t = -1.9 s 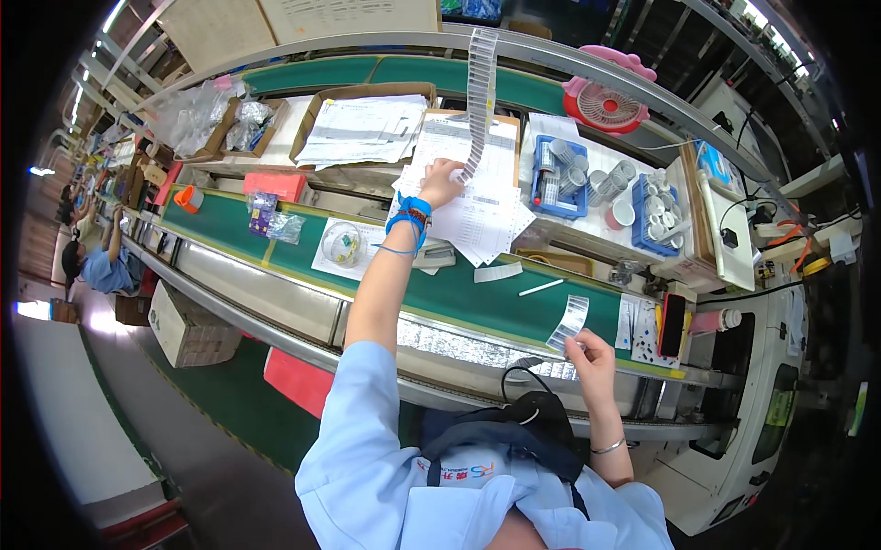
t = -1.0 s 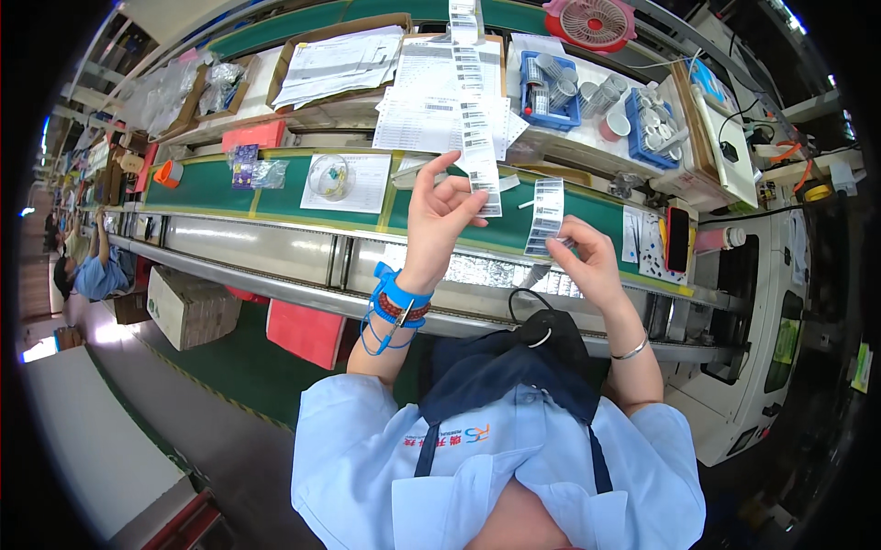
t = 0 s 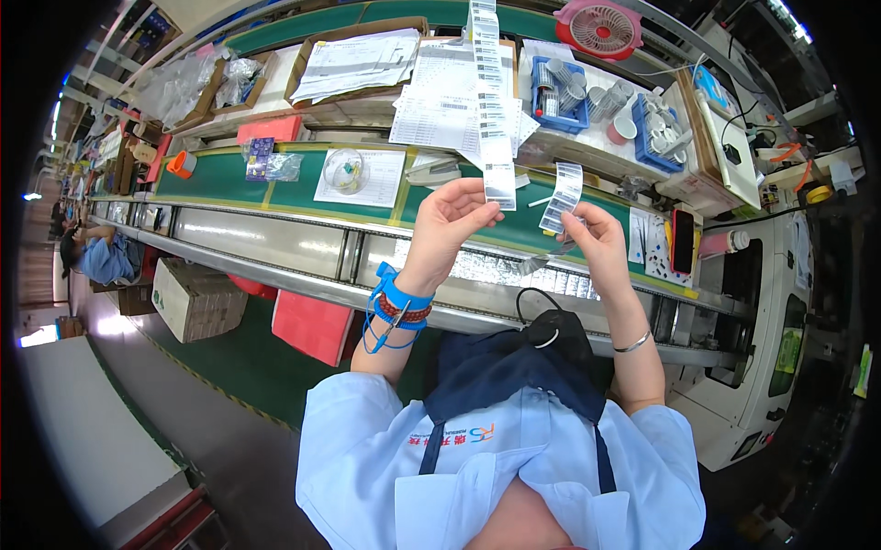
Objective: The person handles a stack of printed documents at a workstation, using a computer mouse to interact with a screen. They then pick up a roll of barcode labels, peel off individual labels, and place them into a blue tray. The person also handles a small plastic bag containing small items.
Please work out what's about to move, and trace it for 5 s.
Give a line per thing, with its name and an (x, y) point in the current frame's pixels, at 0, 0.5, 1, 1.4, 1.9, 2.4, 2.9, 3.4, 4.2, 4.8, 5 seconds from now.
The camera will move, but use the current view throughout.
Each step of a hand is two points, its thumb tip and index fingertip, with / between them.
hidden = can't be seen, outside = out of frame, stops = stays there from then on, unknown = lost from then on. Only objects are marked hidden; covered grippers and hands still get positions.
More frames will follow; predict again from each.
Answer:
long barcode label strip: (491, 99) (488, 103) (486, 102) (462, 97) (473, 95) (501, 104) (514, 113) (494, 112) (485, 114) stops
short barcode label strip: (562, 202) (558, 193) (555, 190) (544, 199) (558, 199) (563, 218) (536, 225) (526, 223) stops
left hand: (493, 209)/(494, 185) (495, 209)/(495, 190) (488, 200)/(492, 193) (468, 184)/(471, 179) (474, 182)/(475, 178) (503, 195)/(500, 188) (519, 208)/(519, 202) (508, 201)/(508, 199) (502, 191)/(498, 195) stops
right hand: (564, 218)/(558, 219) (565, 204)/(555, 203) (561, 202)/(551, 202) (546, 228)/(545, 227) (560, 191)/(560, 193) (565, 202)/(572, 168) (548, 211)/(561, 161) (532, 214)/(529, 195) (529, 212)/(521, 201) stops

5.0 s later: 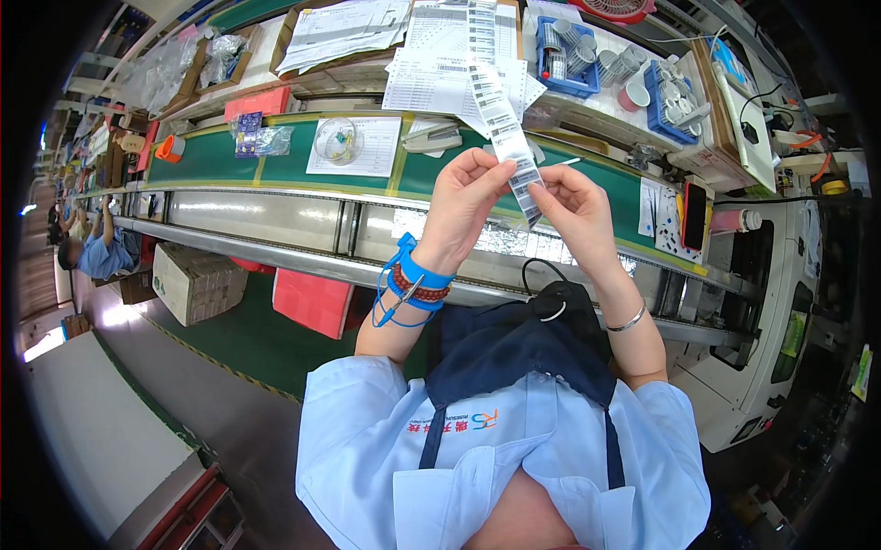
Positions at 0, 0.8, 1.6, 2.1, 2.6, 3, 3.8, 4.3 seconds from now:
long barcode label strip: (486, 82) (491, 46) (426, 84) (463, 106) (473, 110) (500, 107) (546, 161) (562, 157)
short barcode label strip: (527, 201) (514, 201) (468, 203) (479, 239) (470, 252) (531, 265) (575, 299) (583, 303)
second short barcode label strip: hidden hidden (534, 145) (534, 145) (530, 143) (557, 201) (579, 237) (603, 224)
left hand: (506, 165)/(500, 167) (506, 168)/(482, 141) (430, 155)/(413, 130) (486, 248)/(492, 245) (463, 247)/(478, 243) (514, 228)/(524, 215) (560, 258)/(563, 249) (586, 273)/(577, 244)
right hand: (534, 191)/(528, 180) (516, 181)/(518, 189) (488, 229)/(485, 227) (503, 180)/(502, 175) (550, 181)/(540, 155) (577, 246)/(565, 217) (604, 285)/(593, 277) (628, 230)/(618, 203)

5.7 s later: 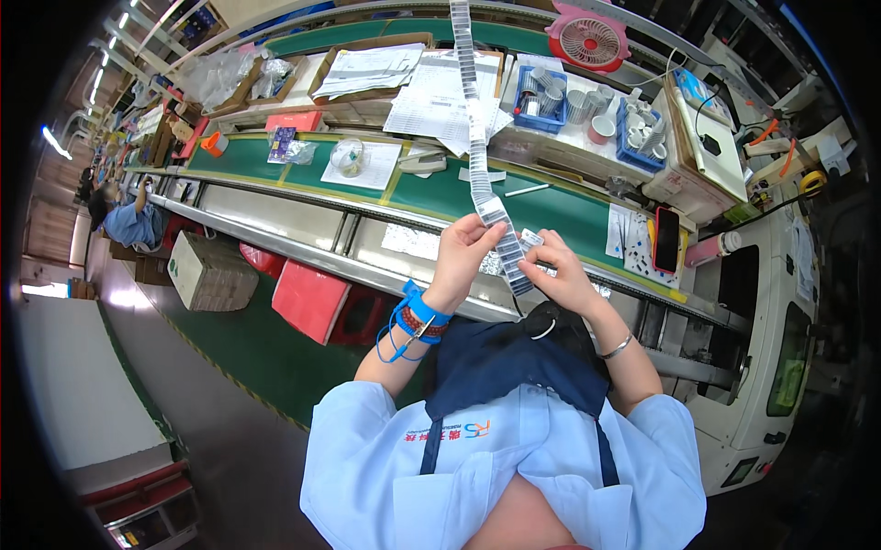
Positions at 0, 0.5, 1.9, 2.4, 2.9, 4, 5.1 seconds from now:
long barcode label strip: (475, 124) (499, 141) (466, 140) (471, 129) (471, 138) (465, 141) (475, 140)
second short barcode label strip: (533, 243) (544, 225) (540, 239) (576, 223) (552, 231) (541, 258) (582, 215)
left hand: (503, 228)/(507, 220) (519, 282)/(519, 275) (514, 236)/(517, 233) (499, 250)/(504, 235) (530, 268)/(531, 258) (511, 265)/(516, 259) (507, 249)/(512, 235)
right hand: (523, 269)/(530, 268) (529, 246)/(534, 248) (526, 266)/(535, 264) (587, 222)/(590, 215) (565, 227)/(566, 214) (545, 266)/(539, 243) (561, 218)/(560, 218)

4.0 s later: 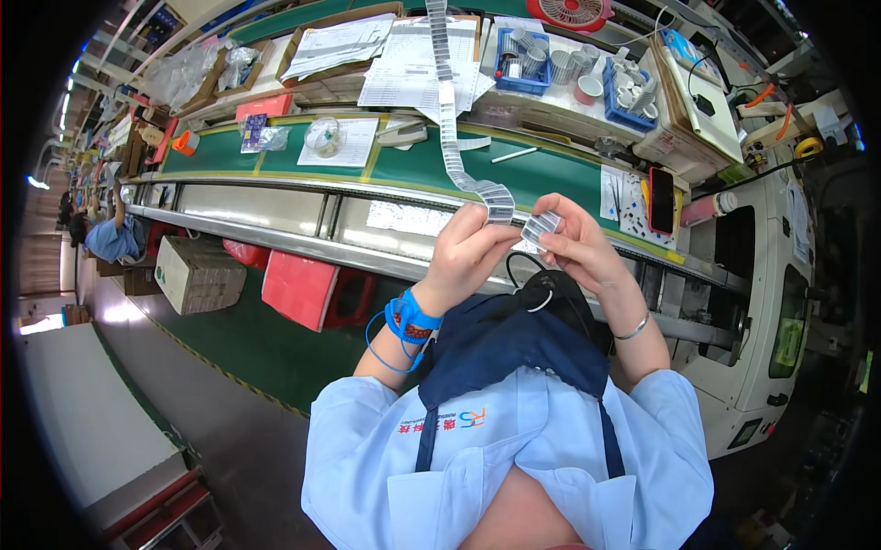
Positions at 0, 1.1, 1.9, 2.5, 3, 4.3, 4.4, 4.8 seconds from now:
long barcode label strip: (447, 107) (458, 105) (453, 107) (431, 93) (412, 84) (453, 115) stops
second short barcode label strip: (540, 228) (581, 180) (546, 195) (533, 188) (551, 183) (519, 223) stops
left hand: (507, 238)/(512, 231) (501, 221)/(505, 205) (510, 229)/(506, 226) (505, 239)/(500, 233) (479, 215)/(482, 202) (491, 210)/(484, 167) stops
right hand: (545, 237)/(535, 212) (557, 184)/(556, 184) (534, 221)/(523, 204) (527, 242)/(520, 228) (540, 221)/(541, 217) (501, 228)/(496, 220) stops

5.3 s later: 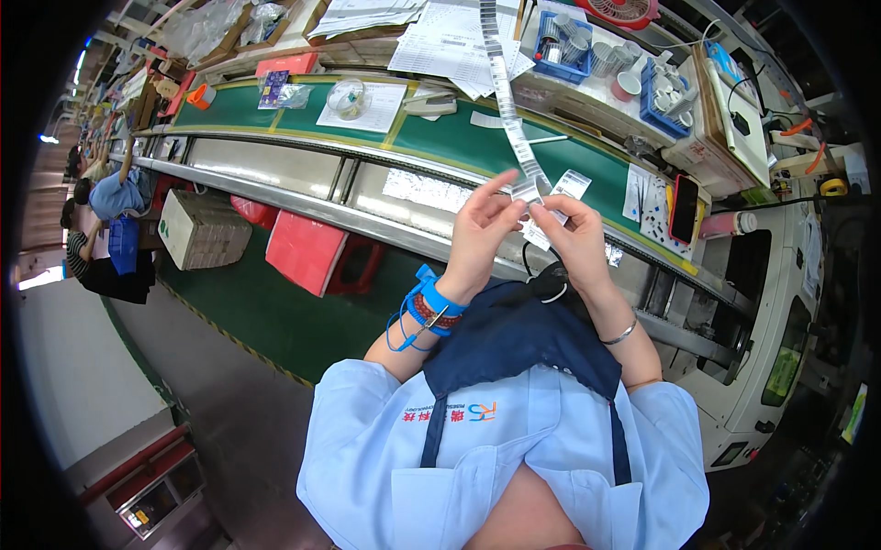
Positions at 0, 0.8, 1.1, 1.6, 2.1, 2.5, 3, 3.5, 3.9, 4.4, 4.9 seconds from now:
long barcode label strip: (504, 96) (504, 95) (505, 98) (504, 100) (502, 102) (504, 103) (479, 68) (481, 64) (472, 58) outside outside
second short barcode label strip: (559, 202) (571, 234) (540, 237) (540, 235) (539, 238) (541, 241) (534, 236) (425, 255) (367, 256) (306, 189) (236, 157)
left hand: (512, 198)/(513, 180) (510, 188)/(520, 184) (512, 188)/(525, 184) (511, 190)/(524, 186) (514, 196)/(523, 187) (525, 207)/(527, 191) (531, 213)/(527, 198) (432, 254)/(431, 237) (365, 269)/(360, 259) (299, 196)/(297, 194) (235, 159)/(247, 169)
right hand: (535, 211)/(531, 208) (573, 255)/(562, 263) (552, 263)/(547, 272) (550, 260)/(544, 269) (550, 262)/(541, 271) (548, 263)/(539, 273) (545, 256)/(537, 269) (535, 105)/(528, 100) outside unknown

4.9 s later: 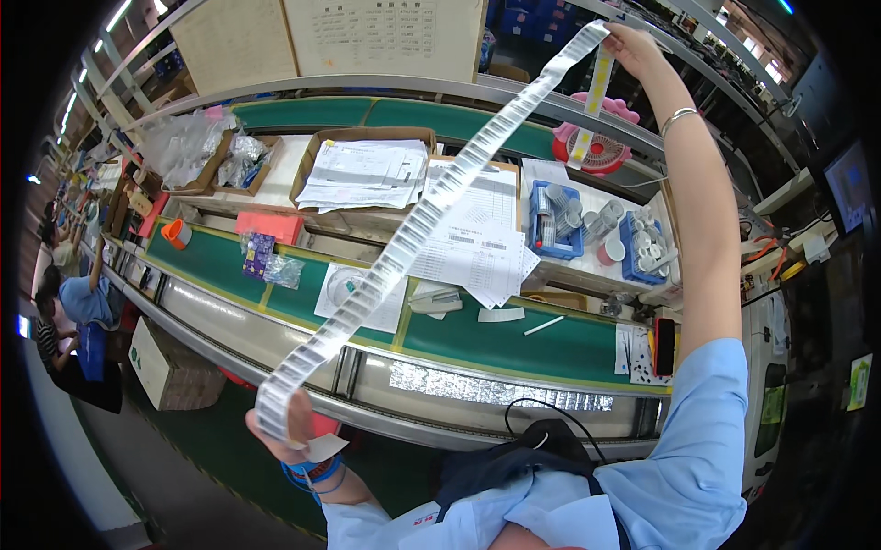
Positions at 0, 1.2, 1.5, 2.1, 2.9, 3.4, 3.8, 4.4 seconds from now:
long barcode label strip: (438, 203) (615, 239) (579, 185) (562, 114) (476, 97) (504, 129) (540, 163) (639, 66)
left hand: (278, 420)/(292, 427) (251, 451)/(264, 446) (245, 421)/(260, 414) (352, 374)/(356, 368) (350, 352)/(349, 350) (421, 403)/(416, 395) (504, 417)/(506, 411) (504, 349)/(498, 321)

